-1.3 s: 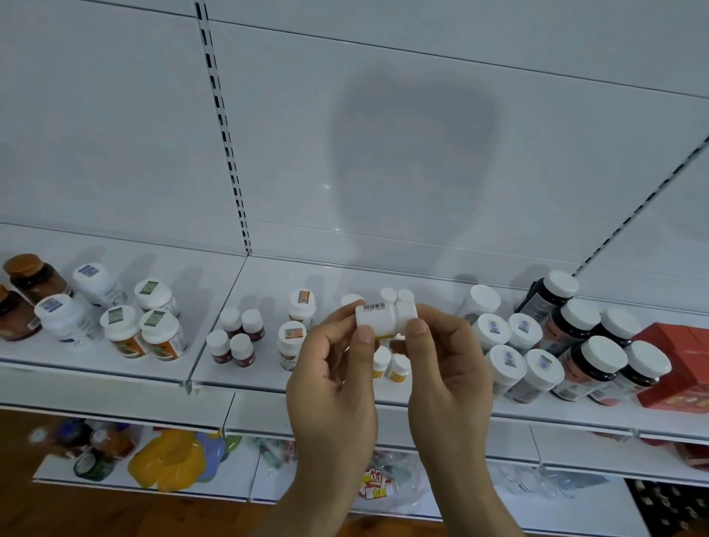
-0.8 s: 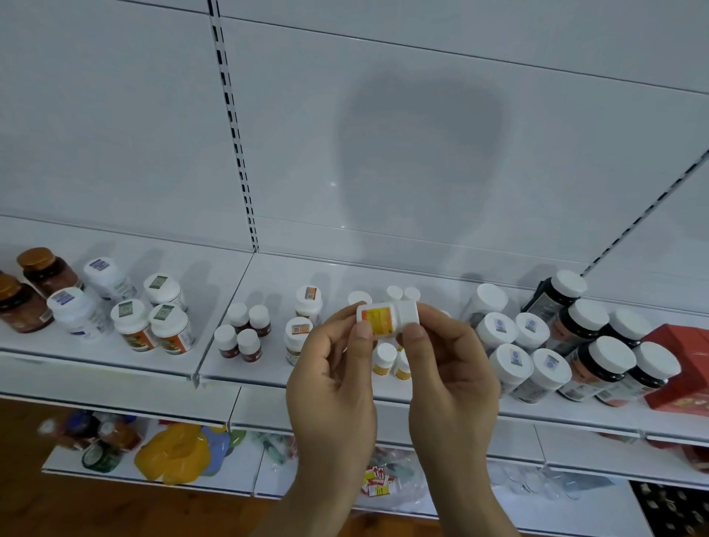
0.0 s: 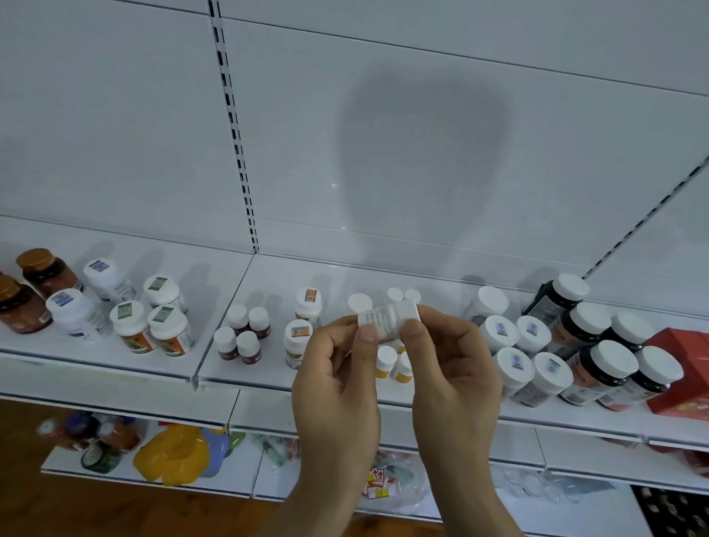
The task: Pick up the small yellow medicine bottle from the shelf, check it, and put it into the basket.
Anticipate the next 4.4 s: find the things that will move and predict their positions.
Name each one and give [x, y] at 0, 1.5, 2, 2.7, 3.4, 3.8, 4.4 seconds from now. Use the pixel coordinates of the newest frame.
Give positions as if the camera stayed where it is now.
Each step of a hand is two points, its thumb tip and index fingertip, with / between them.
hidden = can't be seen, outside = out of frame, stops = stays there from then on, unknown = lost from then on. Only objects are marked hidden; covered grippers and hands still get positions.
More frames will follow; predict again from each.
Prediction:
small white medicine bottle with yellow label: [388, 320] [409, 324] [407, 341] [388, 334] stops
small white medicine bottle with yellow label: hidden hidden hidden hidden hidden [408, 338] [420, 318]
left hand: [370, 329]/[371, 314] [427, 343]/[392, 304] [410, 366]/[392, 326] [383, 426]/[376, 408] [387, 411]/[380, 382] [391, 400]/[382, 368] [405, 349]/[402, 335]
right hand: [411, 325]/[416, 317] [426, 336]/[418, 323] [421, 319]/[427, 324] [396, 345]/[394, 333] [404, 328]/[401, 333] [410, 329]/[407, 331] [444, 309]/[441, 310]

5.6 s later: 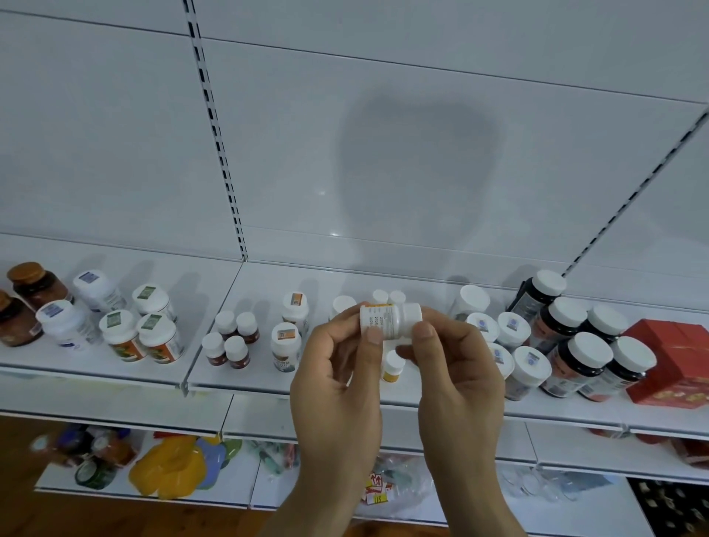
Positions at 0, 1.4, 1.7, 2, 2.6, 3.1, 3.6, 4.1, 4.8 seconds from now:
small white medicine bottle with yellow label: [390, 320] [378, 321] [383, 321] [395, 324] [403, 321] [404, 325] [396, 339] stops
left hand: [376, 327]/[370, 307] [358, 322]/[361, 308] [358, 327]/[366, 318] [367, 337]/[386, 324] [414, 333]/[383, 305] [415, 339]/[386, 300] [404, 359]/[385, 327] [376, 420]/[363, 398] [375, 400]/[366, 373]
right hand: [424, 324]/[418, 319] [405, 325]/[406, 326] [397, 327]/[416, 312] [386, 333]/[420, 306] [428, 329]/[415, 323] [425, 333]/[407, 325] [409, 336]/[414, 337] [408, 334]/[416, 344] [403, 324]/[407, 335]

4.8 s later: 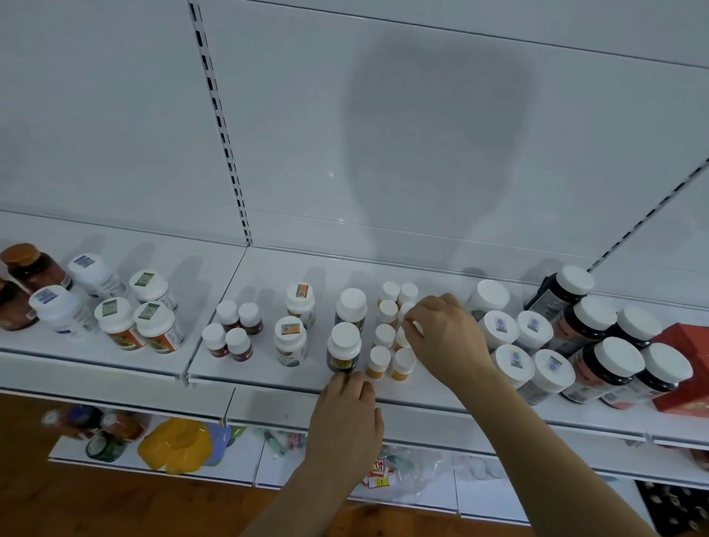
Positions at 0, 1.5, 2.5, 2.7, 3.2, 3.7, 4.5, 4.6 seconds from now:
small white medicine bottle with yellow label: [387, 312] [422, 321] [393, 317] [394, 315] [390, 317] [392, 315] [414, 324] [418, 324]
left hand: [382, 399]/[373, 370] [398, 330]/[403, 320] [372, 327]/[368, 301] [371, 324]/[369, 300] [364, 324]/[366, 305] [367, 320]/[369, 304] [383, 337]/[409, 327] [385, 334]/[409, 330]
right hand: [414, 320]/[418, 332] [449, 330]/[450, 320] [423, 325]/[417, 315] [429, 331]/[426, 315] [416, 318]/[418, 314] [420, 329]/[420, 308] [405, 332]/[440, 318] [412, 333]/[439, 321]

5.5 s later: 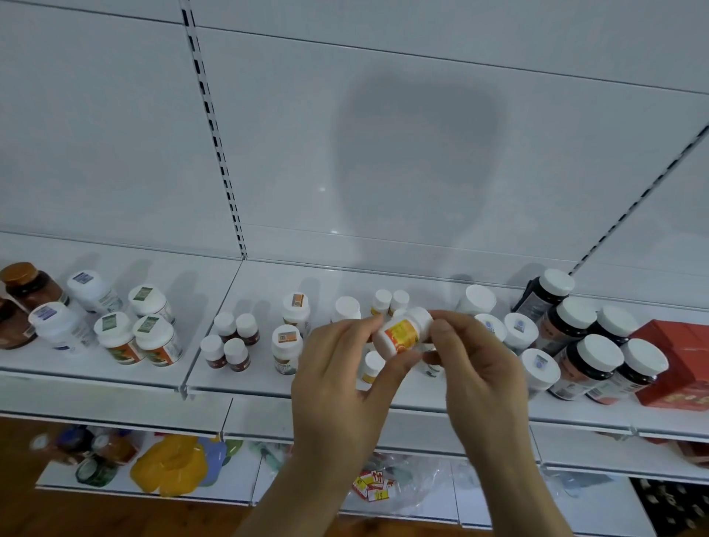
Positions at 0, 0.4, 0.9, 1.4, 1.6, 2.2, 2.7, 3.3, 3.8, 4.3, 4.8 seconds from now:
small white medicine bottle with yellow label: [402, 332] [398, 315] [380, 319] stops
small white medicine bottle with yellow label: hidden hidden hidden hidden hidden [400, 317] [402, 319] [409, 338] [394, 336] [380, 327] [378, 326]
left hand: [412, 349]/[379, 318] [403, 378]/[381, 357] [378, 402]/[364, 382] [374, 432]/[361, 411] [376, 432]/[362, 411] [374, 403]/[366, 384] [388, 356]/[384, 348] [392, 350]/[390, 332] [374, 341]/[373, 319] [364, 337]/[362, 317] [359, 331]/[363, 315]
right hand: [436, 324]/[417, 322] [411, 305]/[414, 306] [384, 320]/[390, 318] [383, 320]/[390, 328] [398, 314]/[403, 324] [404, 311]/[407, 316] [431, 305]/[426, 307] [440, 334]/[435, 335] [427, 343]/[422, 347] [406, 337]/[406, 326] [403, 329]/[408, 324]

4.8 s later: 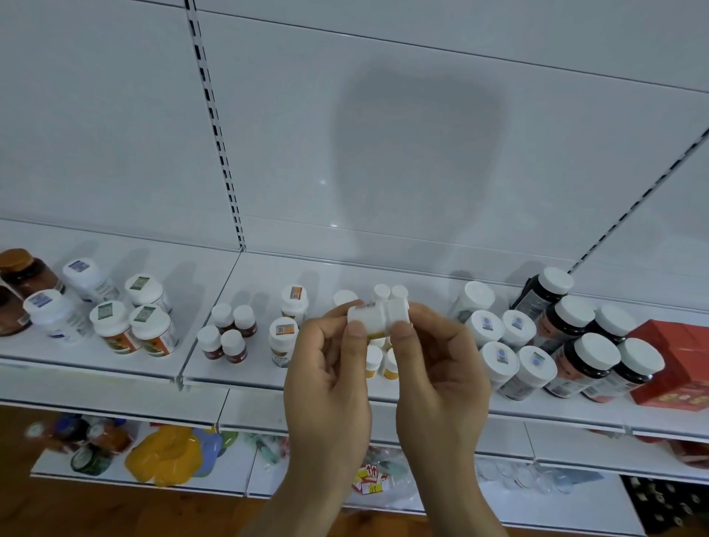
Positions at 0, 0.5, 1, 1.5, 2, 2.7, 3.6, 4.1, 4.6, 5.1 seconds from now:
small white medicine bottle with yellow label: [378, 318] [377, 314] [387, 318] [388, 315] [387, 324] [404, 341] [399, 315] [399, 317] [399, 317] hidden
small white medicine bottle with yellow label: [381, 292] [381, 292] [381, 292] [381, 292] [381, 292] [381, 292] [381, 292] [380, 294] [378, 282] [407, 316]
left hand: [358, 323]/[362, 307] [357, 318]/[363, 307] [359, 325]/[377, 310] [371, 318]/[374, 309] [402, 335]/[375, 297] [411, 365]/[390, 333] [377, 403]/[364, 371] [373, 424]/[364, 394] [373, 418]/[366, 392] [375, 328]/[379, 318]
right hand: [402, 322]/[407, 317] [400, 315]/[405, 317] [375, 332]/[407, 300] [408, 322]/[417, 308] [404, 344]/[390, 335] [421, 333]/[422, 328] [403, 314]/[405, 320] [386, 291]/[379, 285] [389, 278]/[384, 273] [426, 334]/[423, 316]

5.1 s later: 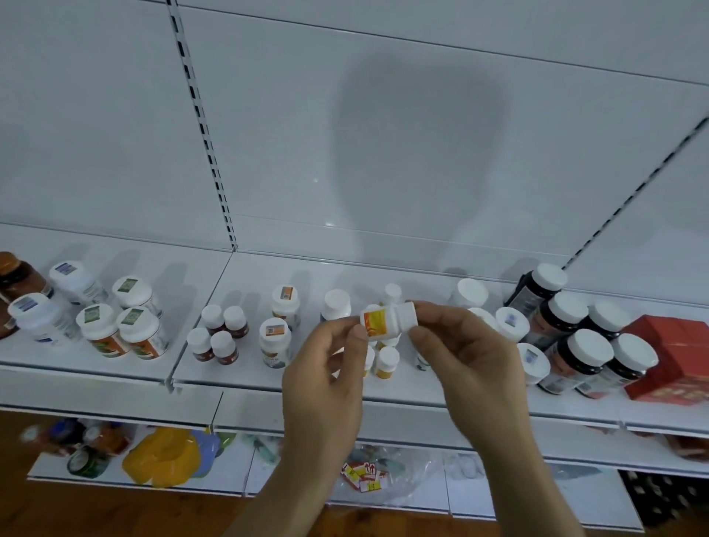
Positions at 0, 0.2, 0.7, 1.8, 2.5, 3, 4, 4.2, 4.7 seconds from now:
small white medicine bottle with yellow label: [388, 320] [428, 339] [411, 352] hidden hidden hidden [380, 320] [403, 327] [436, 345]
left hand: [363, 329]/[369, 319] [381, 338]/[382, 321] [369, 339]/[372, 322] [364, 325]/[368, 307] [356, 320]/[356, 296] [357, 322]/[359, 298] [339, 324]/[357, 319] [349, 327]/[369, 315] [392, 333]/[370, 313]
right hand: [417, 334]/[414, 316] [428, 347]/[428, 324] [400, 326]/[416, 316] [423, 316]/[413, 315] [415, 316]/[411, 316] [418, 312]/[410, 313] [384, 324]/[401, 307] [383, 330]/[406, 306] [415, 335]/[415, 324]

